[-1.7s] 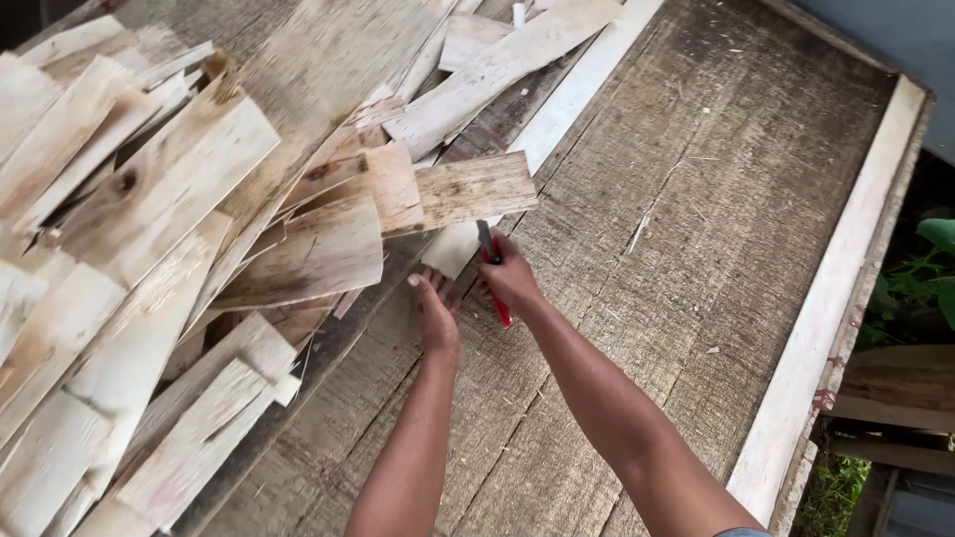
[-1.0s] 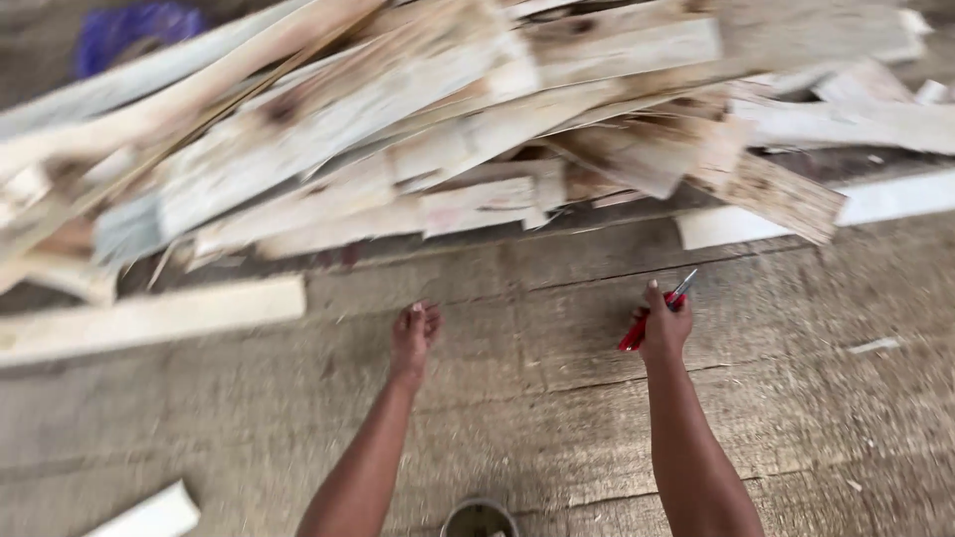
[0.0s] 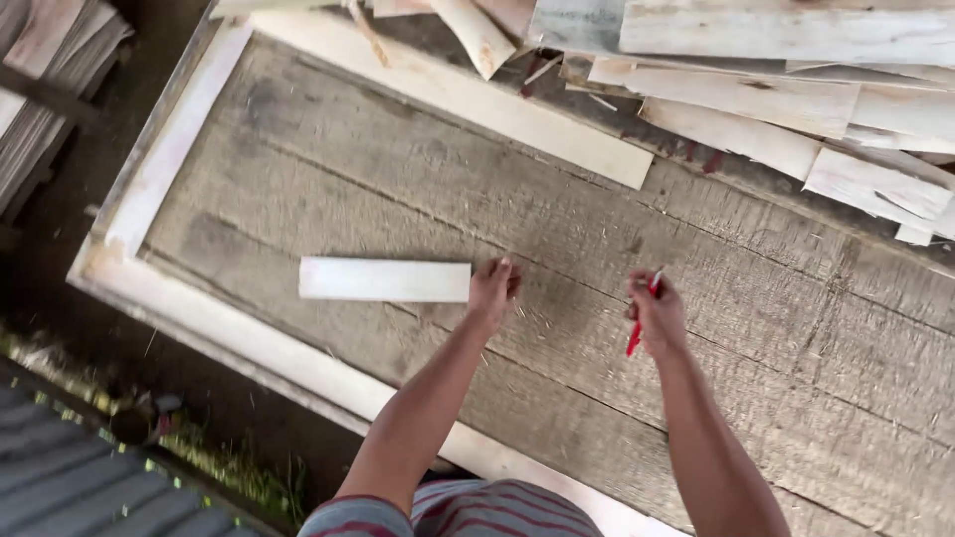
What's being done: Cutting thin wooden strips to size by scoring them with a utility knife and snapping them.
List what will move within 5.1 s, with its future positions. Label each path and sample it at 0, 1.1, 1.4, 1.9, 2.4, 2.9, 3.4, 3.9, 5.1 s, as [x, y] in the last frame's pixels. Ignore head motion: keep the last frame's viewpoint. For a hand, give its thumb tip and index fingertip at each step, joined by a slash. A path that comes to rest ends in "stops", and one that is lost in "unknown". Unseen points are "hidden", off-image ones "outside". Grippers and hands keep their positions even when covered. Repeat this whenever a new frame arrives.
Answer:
red utility knife: [643, 313] [490, 280] [492, 195] [484, 77] [485, 64] [508, 154] [591, 345] [603, 414] [577, 423]
long tan wooden strip with knots: outside outside outside outside outside [553, 62] [644, 311] [656, 379] [644, 363]
short white wooden strip: [385, 280] [380, 216] [388, 216] stops
left hand: [507, 260]/[511, 266] [416, 242]/[429, 209] [407, 156]/[409, 114] [423, 32]/outside [406, 6]/[396, 4] [386, 80]/[374, 85] [494, 246]/[487, 250] [541, 312]/[547, 291] [525, 349]/[537, 300]
right hand: [628, 283]/[633, 275] [468, 259]/[479, 241] [479, 165]/[492, 159] [485, 33]/[510, 39] [506, 9]/[518, 30] [549, 111]/[552, 100] [629, 324]/[623, 331] [629, 384]/[635, 393] [586, 390]/[599, 388]

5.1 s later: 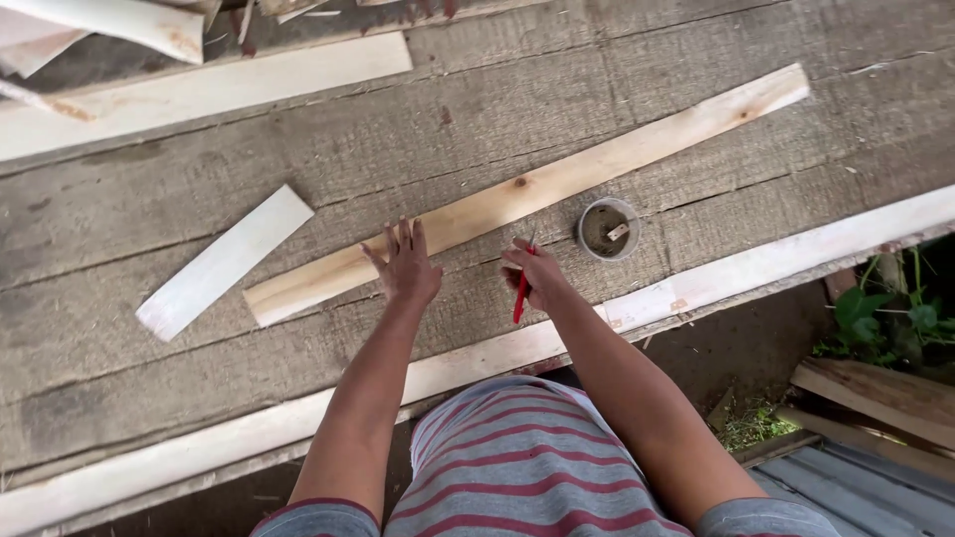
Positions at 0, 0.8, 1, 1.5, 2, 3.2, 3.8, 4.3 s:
red utility knife: [524, 280] [634, 192] [666, 186] [675, 183] [649, 166] [606, 121] stops
long tan wooden strip with knots: [525, 194] [534, 163] [538, 156] [561, 166] [534, 148] [442, 98] [444, 89] [441, 89]
left hand: [441, 265]/[415, 222] [422, 227]/[416, 192] [484, 205]/[463, 160] [520, 209]/[515, 169] [489, 198]/[489, 150] [424, 144]/[425, 98] [426, 135]/[426, 91] [424, 133]/[424, 89]
right hand: [508, 251]/[517, 242] [638, 150]/[624, 154] [676, 152]/[665, 155] [680, 153]/[678, 158] [646, 133]/[647, 140] [599, 90]/[609, 91] [596, 91]/[621, 72] [597, 89]/[621, 70]

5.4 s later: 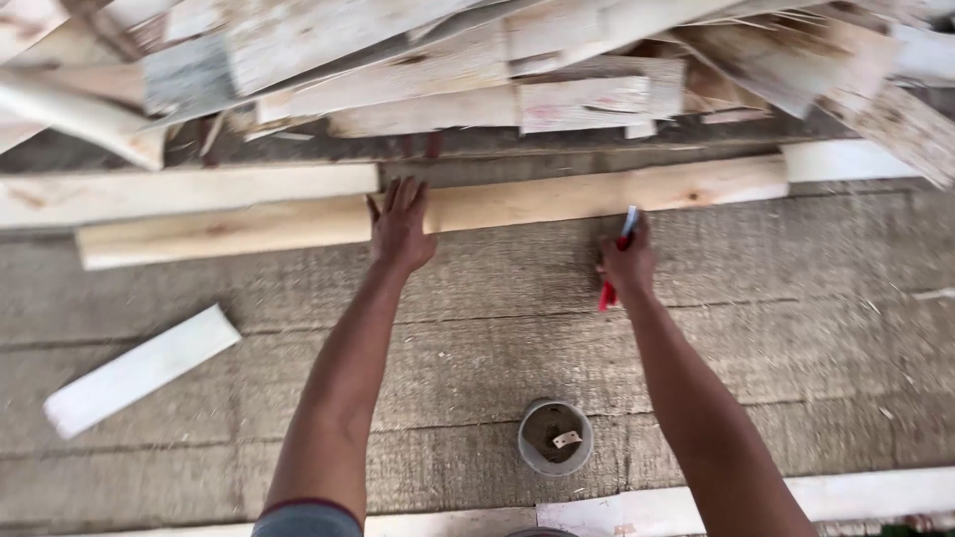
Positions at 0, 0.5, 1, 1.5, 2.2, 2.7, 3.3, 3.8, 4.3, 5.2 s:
red utility knife: [618, 260] [632, 253] [631, 250] [553, 235] [464, 220] [454, 218] [440, 222] [411, 216] [413, 216] [407, 210]
long tan wooden strip with knots: [433, 210] [431, 209] [429, 200] [432, 194] [432, 191] [433, 190] [428, 190] [431, 188] [433, 189] [427, 183]
left hand: [430, 234]/[424, 188] [387, 237]/[393, 194] [387, 227]/[393, 187] [389, 218]/[395, 181] [391, 216]/[398, 176] [391, 214]/[398, 176] [388, 216]/[390, 177] [388, 214]/[390, 176] [391, 211]/[392, 175] [376, 205]/[378, 169]
right hand: [604, 237]/[639, 213] [606, 226]/[646, 202] [605, 222]/[644, 199] [535, 204]/[568, 187] [445, 205]/[468, 177] [432, 208]/[463, 179] [420, 212]/[440, 203] [388, 206]/[410, 194] [390, 208]/[412, 187] [380, 202]/[402, 193]

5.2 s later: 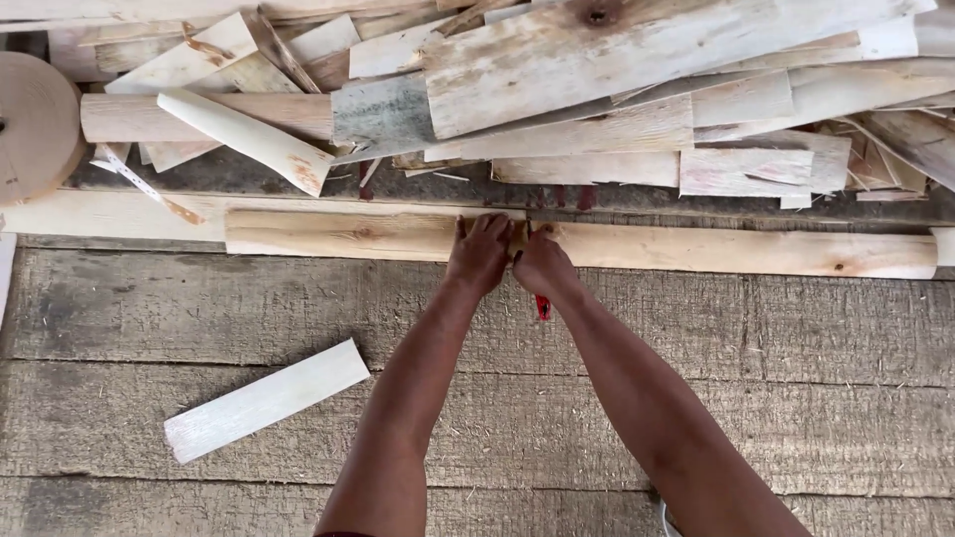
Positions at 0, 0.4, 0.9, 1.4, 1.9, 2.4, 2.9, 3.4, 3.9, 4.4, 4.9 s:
red utility knife: [536, 267] [539, 275] [538, 296] [540, 324] [541, 269] [540, 269] [540, 281] [543, 300] [547, 353] [583, 409] [584, 457]
long tan wooden strip with knots: [557, 243] [558, 248] [558, 244] [562, 244] [561, 243] [561, 242] [560, 239] [561, 235] [560, 241] [560, 330] [561, 357]
left hand: [504, 260]/[509, 226] [510, 267]/[513, 231] [510, 261]/[511, 229] [512, 262]/[513, 226] [512, 263]/[514, 226] [513, 262]/[516, 226] [513, 257]/[515, 223] [516, 251]/[516, 217] [521, 255]/[523, 217] [522, 320]/[520, 321] [505, 422]/[494, 387]
right hand: [513, 258]/[529, 250] [511, 266]/[535, 252] [528, 286]/[536, 280] [526, 317]/[535, 305] [524, 257]/[542, 237] [525, 261]/[541, 249] [526, 272]/[541, 261] [528, 293]/[535, 284] [530, 346]/[538, 338] [570, 401]/[578, 398] [566, 450]/[575, 444]

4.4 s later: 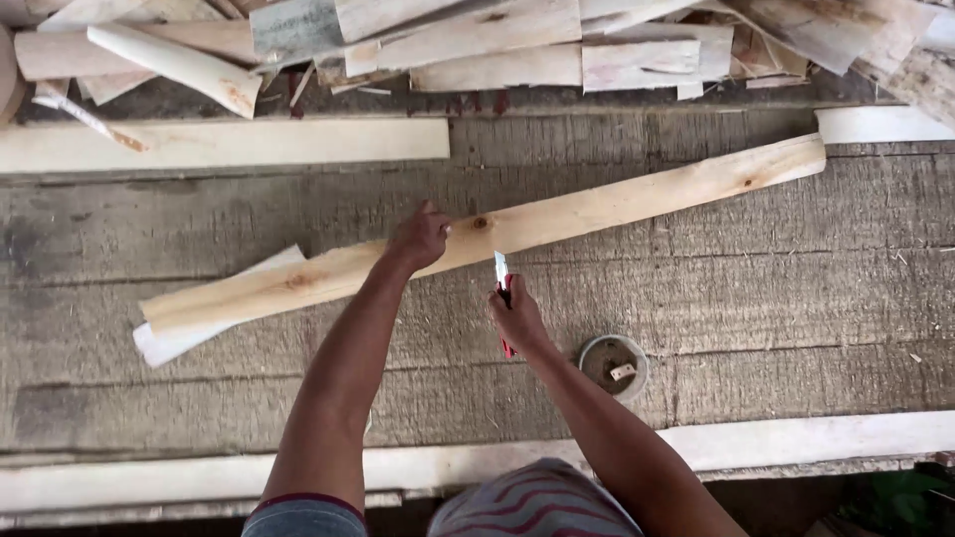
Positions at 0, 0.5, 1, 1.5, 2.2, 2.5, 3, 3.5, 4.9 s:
red utility knife: [504, 303] [508, 347] [474, 302] [464, 288] [461, 297] [471, 313] [481, 307] [462, 283] [468, 285]
long tan wooden strip with knots: [486, 234] [486, 259] stops
left hand: [448, 225]/[448, 228] [435, 321]/[424, 290] [458, 320]/[442, 277] [461, 333]/[443, 276] [462, 338]/[437, 274] stops
right hand: [492, 295]/[500, 293] [491, 342]/[500, 338] [463, 311]/[475, 306] [457, 295]/[465, 291] [458, 310]/[462, 303] [467, 331]/[474, 319] [474, 321]/[485, 315] [456, 292]/[464, 283] [462, 296]/[473, 287]

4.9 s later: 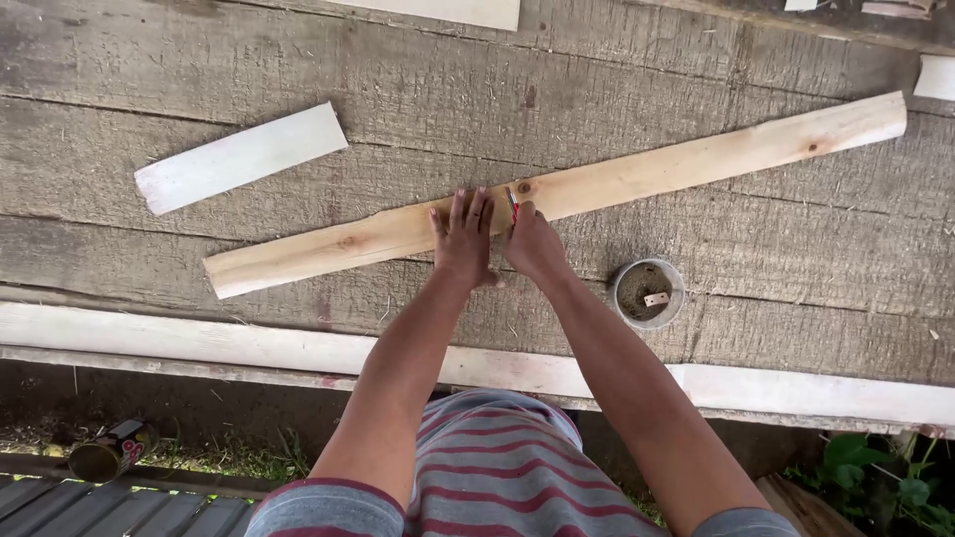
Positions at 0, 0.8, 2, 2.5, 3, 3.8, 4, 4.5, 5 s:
red utility knife: [516, 218] [514, 217] [519, 245] [528, 260] [518, 221] [516, 215] [519, 213] [524, 235] [526, 240]
right hand: [509, 228]/[520, 221] [506, 227]/[514, 219] [509, 265]/[518, 256] [521, 277]/[532, 268] [511, 230]/[521, 227] [506, 225]/[514, 219] [504, 225]/[513, 217] [508, 228]/[517, 218] [502, 240]/[512, 226]

